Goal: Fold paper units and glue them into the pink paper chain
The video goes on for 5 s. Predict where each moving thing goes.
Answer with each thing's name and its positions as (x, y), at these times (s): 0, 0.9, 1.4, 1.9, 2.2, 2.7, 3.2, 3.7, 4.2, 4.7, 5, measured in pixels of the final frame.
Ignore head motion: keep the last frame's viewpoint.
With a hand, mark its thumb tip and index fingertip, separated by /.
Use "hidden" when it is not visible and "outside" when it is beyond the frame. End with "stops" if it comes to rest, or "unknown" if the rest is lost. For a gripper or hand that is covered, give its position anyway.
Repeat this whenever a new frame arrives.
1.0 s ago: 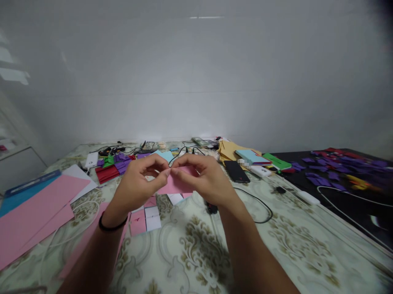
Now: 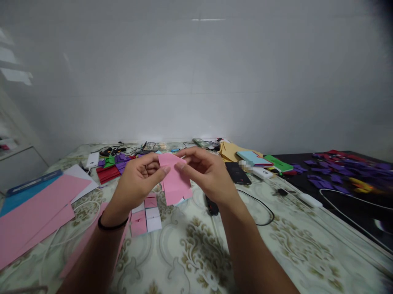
small folded pink paper unit: (174, 179) (175, 177) (170, 183) (171, 181) (170, 179) (170, 181) (170, 183) (164, 175) (171, 173) (168, 169) (167, 166)
left hand: (176, 169)/(175, 163) (176, 172)/(172, 165) (166, 165)/(167, 161) (161, 164)/(167, 157) (173, 168)/(172, 164) (171, 170)/(172, 173) (169, 173)/(166, 171) (162, 165)/(159, 157) (173, 177)/(171, 164) (176, 177)/(170, 161) (173, 173)/(167, 158)
right hand: (175, 164)/(175, 158) (176, 162)/(179, 163) (183, 168)/(173, 167) (177, 168)/(173, 169) (176, 169)/(172, 155) (174, 170)/(174, 177) (175, 167)/(172, 166) (170, 186)/(166, 184) (171, 180)/(176, 159) (176, 165)/(179, 174) (171, 167)/(176, 174)

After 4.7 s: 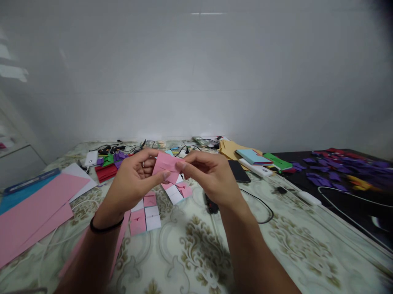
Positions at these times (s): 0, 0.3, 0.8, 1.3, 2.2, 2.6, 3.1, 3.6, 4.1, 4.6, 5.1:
small folded pink paper unit: (167, 167) (166, 164) (167, 174) (167, 180) (161, 181) (162, 183) (163, 184) (174, 166) stops
left hand: (175, 176)/(169, 159) (172, 171)/(166, 156) (175, 171)/(170, 170) (170, 167)/(170, 173) (161, 162)/(160, 177) (165, 160)/(159, 177) (166, 155)/(158, 178) (172, 168)/(166, 158) (168, 160)/(163, 161) (170, 166)/(162, 164) (166, 163)/(155, 168)
right hand: (175, 164)/(178, 173) (170, 166)/(175, 173) (171, 172)/(176, 182) (167, 169)/(172, 176) (172, 182)/(162, 175) (172, 186)/(161, 178) (171, 177)/(162, 179) (180, 165)/(177, 160) (172, 164)/(175, 166) (174, 167)/(174, 165) (169, 167)/(185, 167)

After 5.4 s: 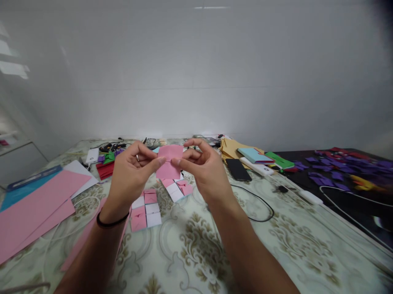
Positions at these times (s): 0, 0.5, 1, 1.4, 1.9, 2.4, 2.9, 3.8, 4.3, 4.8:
small folded pink paper unit: (170, 163) (172, 161) (164, 163) (167, 160) (164, 158) (171, 170) (172, 175) (177, 161) (171, 167) (176, 166)
left hand: (166, 159)/(154, 159) (171, 163)/(166, 156) (168, 157)/(170, 157) (172, 164)/(166, 170) (170, 158)/(169, 164) (170, 165)/(168, 170) (171, 165)/(170, 171) (172, 161)/(168, 173) (170, 166)/(167, 173) (165, 165)/(171, 161)
right hand: (170, 163)/(184, 147) (174, 158)/(183, 145) (172, 160)/(177, 157) (175, 157)/(177, 159) (172, 155)/(174, 157) (173, 163)/(174, 168) (172, 162)/(169, 168) (183, 153)/(182, 156) (173, 162)/(172, 161) (184, 161)/(176, 160)

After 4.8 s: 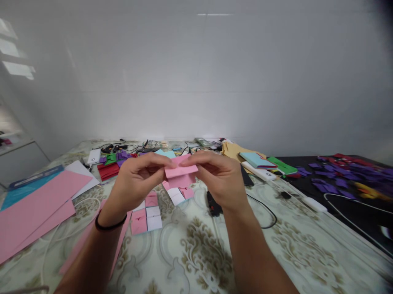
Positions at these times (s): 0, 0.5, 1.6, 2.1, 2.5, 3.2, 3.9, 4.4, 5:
small folded pink paper unit: (181, 170) (178, 168) (177, 167) (178, 165) (178, 174) (177, 168) (179, 171) (178, 173) (173, 166)
left hand: (169, 168)/(175, 165) (170, 175)/(176, 171) (170, 164)/(161, 157) (174, 173)/(178, 165) (174, 176)/(176, 171) (169, 164)/(174, 164) (177, 168)/(172, 163) (176, 168)/(174, 175) (167, 157)/(174, 158)
right hand: (188, 165)/(181, 164) (184, 176)/(181, 166) (179, 163)/(191, 152) (183, 161)/(194, 144) (180, 176)/(178, 169) (182, 163)/(183, 162) (178, 162)/(177, 166) (179, 162)/(176, 158) (180, 165)/(177, 165)

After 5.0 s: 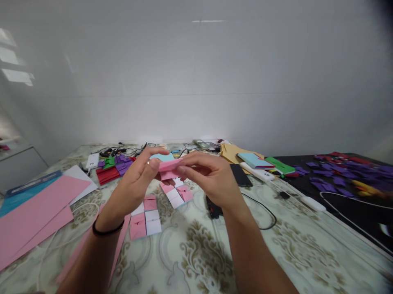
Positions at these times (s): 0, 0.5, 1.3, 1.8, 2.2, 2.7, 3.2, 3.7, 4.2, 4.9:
small folded pink paper unit: (170, 169) (173, 172) (172, 169) (173, 171) (170, 176) (169, 176) (171, 166) (172, 166) (172, 162) (171, 217)
left hand: (163, 161)/(171, 162) (162, 167)/(170, 163) (168, 165)/(168, 164) (171, 170)/(171, 164) (170, 170)/(170, 173) (167, 170)/(167, 173) (167, 168)/(164, 164) (169, 169)/(169, 164) (173, 172)/(170, 162) (172, 218)/(169, 223)
right hand: (176, 168)/(173, 169) (178, 168)/(175, 161) (175, 167)/(174, 161) (171, 169)/(173, 168) (169, 170)/(173, 172) (171, 169)/(170, 171) (180, 166)/(176, 164) (181, 167)/(176, 166) (176, 169)/(174, 171) (168, 213)/(173, 219)

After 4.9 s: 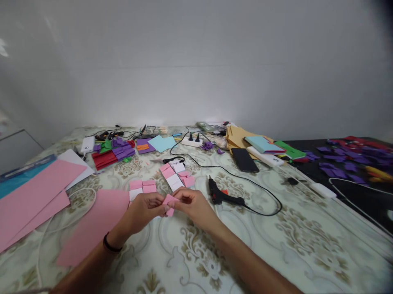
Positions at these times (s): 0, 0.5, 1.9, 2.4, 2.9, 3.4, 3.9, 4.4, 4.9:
small folded pink paper unit: (170, 204) (168, 204) (166, 199) (166, 198) (165, 200) (163, 196) (161, 196) (166, 203) (166, 201)
left hand: (171, 205)/(168, 210) (167, 205)/(162, 212) (160, 197)/(158, 191) (160, 198)/(158, 195) (159, 198)/(162, 196) (165, 204)/(164, 189) (160, 201)/(163, 184) (159, 203)/(169, 199) (159, 208)/(170, 190)
right hand: (166, 201)/(172, 206) (166, 205)/(173, 211) (171, 200)/(167, 194) (169, 206)/(165, 198) (168, 207)/(168, 206) (167, 204)/(161, 200) (215, 194)/(213, 181) (228, 202)/(224, 189) (207, 200)/(215, 203)

